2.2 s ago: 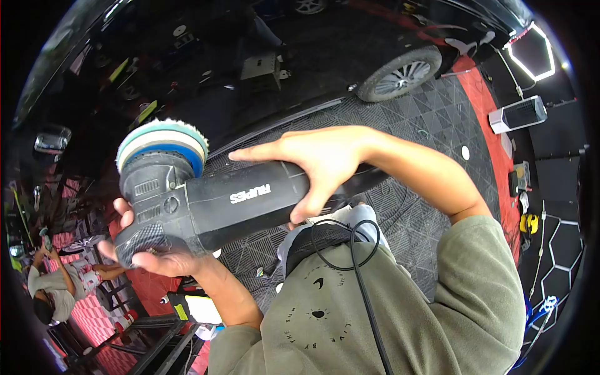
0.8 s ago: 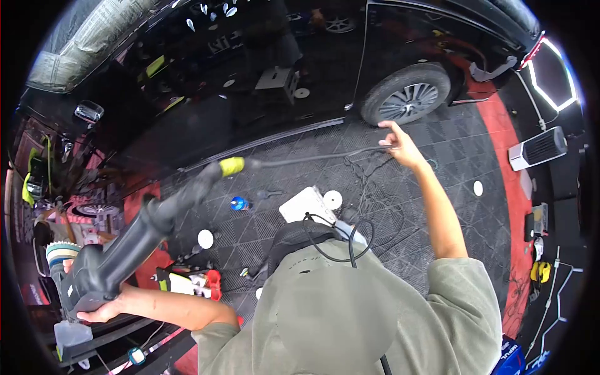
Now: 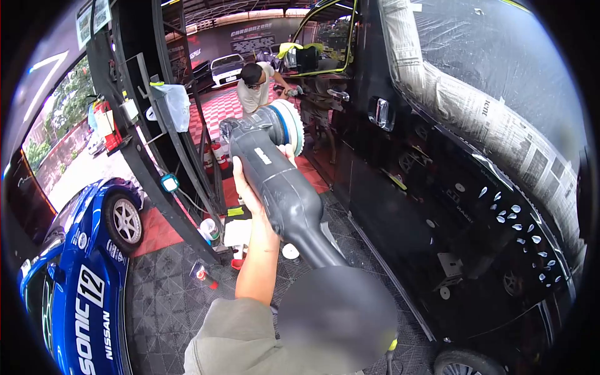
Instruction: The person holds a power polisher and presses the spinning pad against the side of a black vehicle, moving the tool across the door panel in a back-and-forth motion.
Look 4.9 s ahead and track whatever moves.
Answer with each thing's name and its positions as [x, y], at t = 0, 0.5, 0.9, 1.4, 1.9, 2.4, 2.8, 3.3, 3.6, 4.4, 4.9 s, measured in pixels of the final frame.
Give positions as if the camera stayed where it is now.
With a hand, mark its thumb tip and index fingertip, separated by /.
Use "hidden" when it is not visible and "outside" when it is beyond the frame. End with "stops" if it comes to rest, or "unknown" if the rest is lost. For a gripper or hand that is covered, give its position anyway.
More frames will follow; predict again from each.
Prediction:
black corded power polisher with blue and white pad: hidden hidden [402, 273] [387, 245] [436, 275] [492, 304] [498, 309] [499, 301] [514, 290] [518, 265] [506, 228]

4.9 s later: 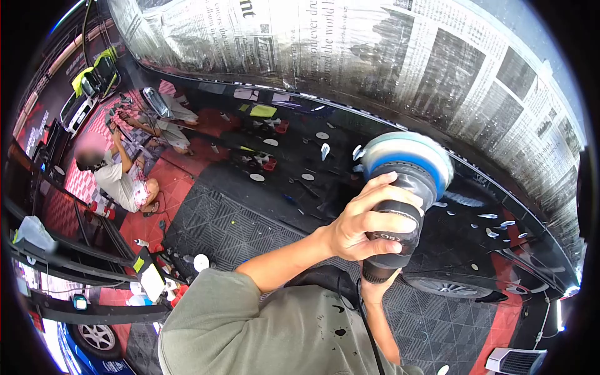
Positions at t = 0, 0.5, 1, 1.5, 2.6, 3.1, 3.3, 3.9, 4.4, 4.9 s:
black corded power polisher with blue and white pad: [396, 208] [405, 212] [474, 250] [504, 266] [365, 212] [453, 249] [479, 261] [451, 247] [385, 217] [393, 218]
left hand: [401, 249]/[412, 224] [415, 256]/[426, 231] [501, 289]/[515, 273] [525, 300]/[538, 289] [371, 249]/[371, 198] [477, 293]/[488, 263] [500, 299]/[513, 276] [467, 290]/[477, 261] [373, 256]/[381, 212] [388, 260]/[393, 216]
right hand: [361, 263]/[396, 248] [366, 269]/[400, 253] [426, 290]/[455, 274] [450, 294]/[460, 286] [361, 261]/[389, 239] [416, 284]/[444, 268] [438, 289]/[455, 276] [416, 278]/[433, 265] [373, 265]/[406, 245] [384, 270]/[413, 248]

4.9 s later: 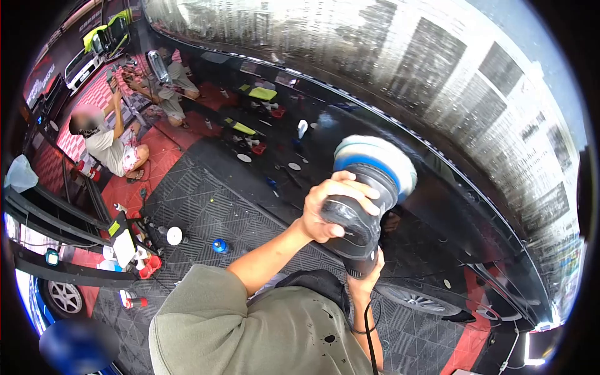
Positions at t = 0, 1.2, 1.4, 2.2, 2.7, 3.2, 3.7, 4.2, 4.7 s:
black corded power polisher with blue and white pad: [362, 206] [444, 257] [419, 238] [357, 198] [360, 211] [365, 211] [334, 190] [402, 225] [463, 261]
left hand: [344, 236]/[356, 194] [459, 302]/[474, 272] [430, 282]/[443, 246] [336, 218]/[345, 167] [344, 227]/[357, 165] [353, 233]/[361, 174] [299, 201]/[315, 155] [406, 261]/[421, 217] [486, 307]/[501, 280]
right hand: [348, 263]/[381, 244] [394, 292]/[425, 277] [376, 284]/[414, 271] [354, 277]/[383, 252] [359, 280]/[388, 253] [357, 276]/[390, 253] [341, 260]/[371, 238] [370, 281]/[408, 262] [407, 301]/[436, 288]

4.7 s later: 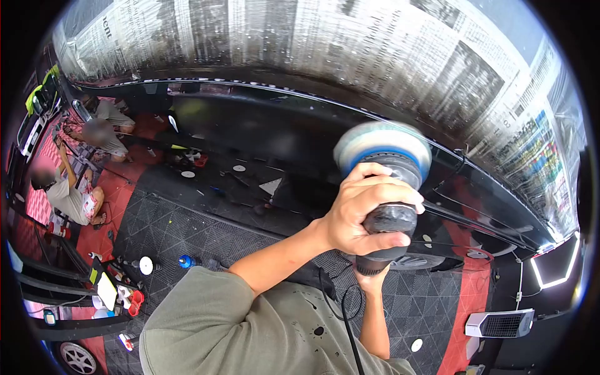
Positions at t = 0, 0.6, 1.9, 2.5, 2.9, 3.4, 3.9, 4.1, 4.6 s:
black corded power polisher with blue and white pad: [384, 199] [371, 202] [335, 202] [379, 212] [268, 182] [220, 175] [336, 204] [369, 213] [397, 211]
left hand: [407, 243]/[414, 199] [388, 250]/[394, 211] [340, 243]/[341, 202] [390, 261]/[394, 220] [216, 209]/[226, 178] [153, 190]/[182, 163] [319, 240]/[320, 204] [372, 252]/[372, 218] [406, 257]/[406, 221]
right hand: [352, 263]/[381, 241] [334, 258]/[358, 239] [324, 248]/[350, 225] [350, 259]/[368, 239] [300, 251]/[319, 213] [268, 234]/[283, 202] [344, 255]/[367, 227] [362, 259]/[384, 235] [370, 262]/[388, 243]

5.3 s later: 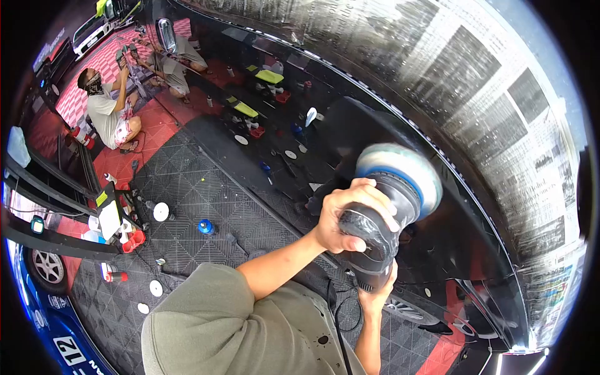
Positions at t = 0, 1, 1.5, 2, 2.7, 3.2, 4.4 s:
black corded power polisher with blue and white pad: [382, 217] [416, 242] [461, 283] [448, 279] [372, 206] [356, 207] [469, 289]
left hand: [364, 252]/[381, 212] [422, 289]/[435, 248] [477, 331]/[490, 306] [460, 326]/[472, 302] [361, 243]/[378, 199] [342, 237]/[359, 195] [481, 337]/[492, 311]
right hand: [361, 278]/[396, 256] [383, 294]/[419, 275] [407, 312]/[426, 300] [393, 307]/[412, 293] [344, 265]/[382, 247] [337, 265]/[374, 246] [404, 313]/[419, 304]

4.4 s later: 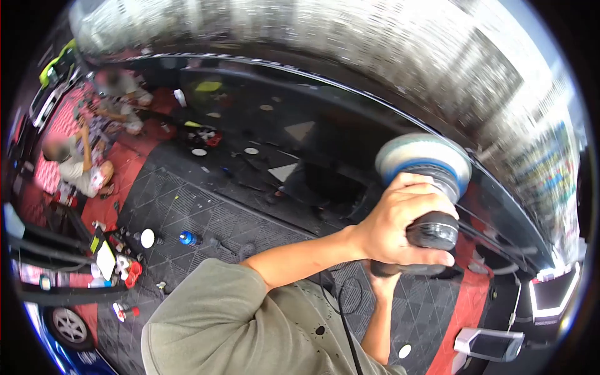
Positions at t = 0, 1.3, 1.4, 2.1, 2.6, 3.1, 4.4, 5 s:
black corded power polisher with blue and white pad: [422, 206] [256, 153] [287, 162] [423, 218] [331, 191] [234, 154] [376, 209] [390, 206]
left hand: [443, 263]/[445, 218] [197, 170]/[218, 136] [236, 189]/[252, 149] [441, 267]/[444, 232] [310, 226]/[314, 195] [163, 165]/[189, 141] [373, 253]/[380, 217] [387, 254]/[391, 213]
right hand: [364, 261]/[382, 247] [276, 227]/[301, 195] [295, 233]/[322, 205] [360, 261]/[376, 246] [320, 249]/[348, 227] [278, 232]/[292, 190] [354, 256]/[380, 234] [357, 259]/[378, 238]

